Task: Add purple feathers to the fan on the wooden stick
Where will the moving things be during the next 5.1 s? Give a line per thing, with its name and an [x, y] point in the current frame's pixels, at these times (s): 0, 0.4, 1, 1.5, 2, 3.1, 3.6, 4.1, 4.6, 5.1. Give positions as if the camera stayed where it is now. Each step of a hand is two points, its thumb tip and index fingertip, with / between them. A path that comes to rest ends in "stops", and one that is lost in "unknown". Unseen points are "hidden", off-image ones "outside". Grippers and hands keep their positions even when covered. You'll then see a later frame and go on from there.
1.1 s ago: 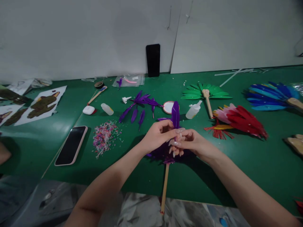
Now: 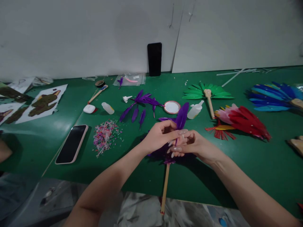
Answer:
single purple feather: [181, 119] [179, 118] [181, 118] [178, 118] [175, 116] [155, 109] [156, 109] [163, 124] [176, 144] [178, 146]
left hand: [187, 134]/[176, 134] [187, 133]/[175, 134] [187, 132]/[175, 134] [186, 130]/[174, 134] [184, 127]/[174, 131] [164, 112]/[161, 121] [164, 114]/[161, 123] [172, 132]/[161, 134] [182, 157]/[165, 155] [177, 141]/[169, 141]
right hand: [174, 150]/[173, 148] [174, 146]/[174, 147] [174, 151]/[173, 149] [174, 150]/[174, 148] [173, 148]/[175, 144] [176, 147]/[173, 145] [107, 138]/[94, 132] [149, 114]/[141, 113] [178, 130]/[179, 131] [180, 139]/[180, 137]

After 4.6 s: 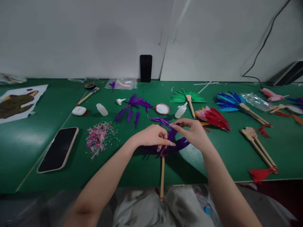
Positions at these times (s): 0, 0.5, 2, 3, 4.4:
single purple feather: [171, 135] [172, 138] [171, 141] [174, 141] [175, 141]
left hand: [177, 144]/[163, 145] [171, 134]/[164, 135] [166, 143]/[168, 136] [164, 143]/[166, 136] [161, 143]/[164, 137]
right hand: [172, 125]/[171, 126] [172, 133]/[172, 132] [175, 133]/[173, 134] [181, 130]/[175, 130] [155, 172]/[163, 146]

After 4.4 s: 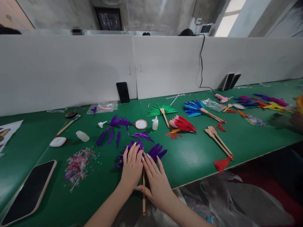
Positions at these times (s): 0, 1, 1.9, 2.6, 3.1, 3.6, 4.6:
bunch of purple feathers: [107, 130] [107, 130] [103, 133] [114, 124] [121, 121] [116, 129] [119, 121]
left hand: [140, 158]/[143, 151] [138, 159]/[142, 153] [100, 137]/[100, 137] [107, 132]/[110, 134] [110, 133]/[113, 136] [108, 133]/[111, 135] [113, 117]/[116, 127]
right hand: [136, 188]/[141, 160] [138, 185]/[140, 162] [140, 180]/[141, 161] [116, 120]/[120, 116] [124, 106]/[122, 115] [122, 129]/[123, 115] [124, 108]/[128, 118]

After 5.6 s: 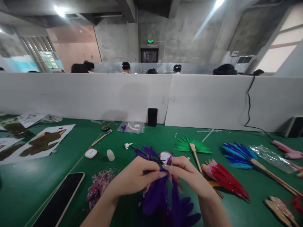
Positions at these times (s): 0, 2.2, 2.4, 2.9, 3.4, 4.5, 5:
bunch of purple feathers: [158, 188] outside [139, 207] [129, 190] [150, 201] [160, 192] [165, 189]
single purple feather: hidden [222, 218] [171, 192] hidden hidden hidden hidden
left hand: [163, 173]/[150, 184] outside/[132, 223] [145, 193]/[134, 207] [143, 161]/[134, 177] [161, 182]/[153, 195] [172, 198]/[159, 206] [175, 200]/[164, 206]
right hand: [166, 165]/[172, 180] [192, 188]/[189, 201] [160, 156]/[161, 167] [151, 153]/[152, 147] [162, 183]/[164, 165] [169, 181]/[176, 164] [172, 177]/[175, 160]

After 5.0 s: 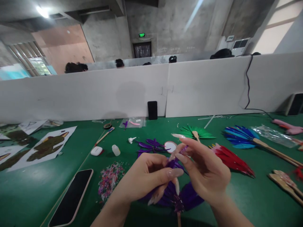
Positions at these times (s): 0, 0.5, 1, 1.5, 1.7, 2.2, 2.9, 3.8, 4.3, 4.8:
left hand: [183, 175]/[174, 184] [187, 174]/[175, 185] [185, 173]/[174, 185] [187, 175]/[176, 191] [187, 174]/[177, 187] [179, 167]/[165, 180] [180, 170]/[166, 182] [174, 165]/[162, 181] [171, 167]/[161, 182] [171, 168]/[161, 184]
right hand: [178, 157]/[180, 138] [183, 151]/[179, 137] [178, 155]/[177, 137] [185, 150]/[178, 143] [186, 150]/[178, 135] [180, 153]/[177, 137] [184, 149]/[176, 140] [176, 154]/[172, 136] [178, 154]/[174, 141] [179, 152]/[173, 137]

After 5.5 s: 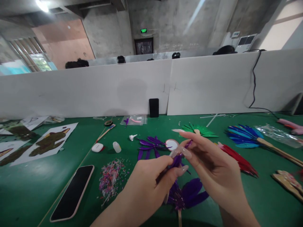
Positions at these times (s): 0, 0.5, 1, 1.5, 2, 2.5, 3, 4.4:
bunch of purple feathers: [177, 163] [176, 162] [178, 164] [177, 163] [178, 164] [178, 163] [178, 163] [187, 163]
left hand: [180, 168]/[168, 184] [175, 167]/[166, 181] [175, 168]/[168, 185] [174, 170]/[166, 185] [173, 171]/[166, 188] [174, 168]/[167, 183] [175, 169]/[169, 184] [180, 163]/[177, 176]
right hand: [183, 151]/[179, 133] [183, 153]/[181, 134] [185, 151]/[180, 134] [185, 156]/[183, 135] [185, 155]/[179, 138] [187, 152]/[180, 138] [190, 149]/[179, 140] [191, 158]/[197, 135]

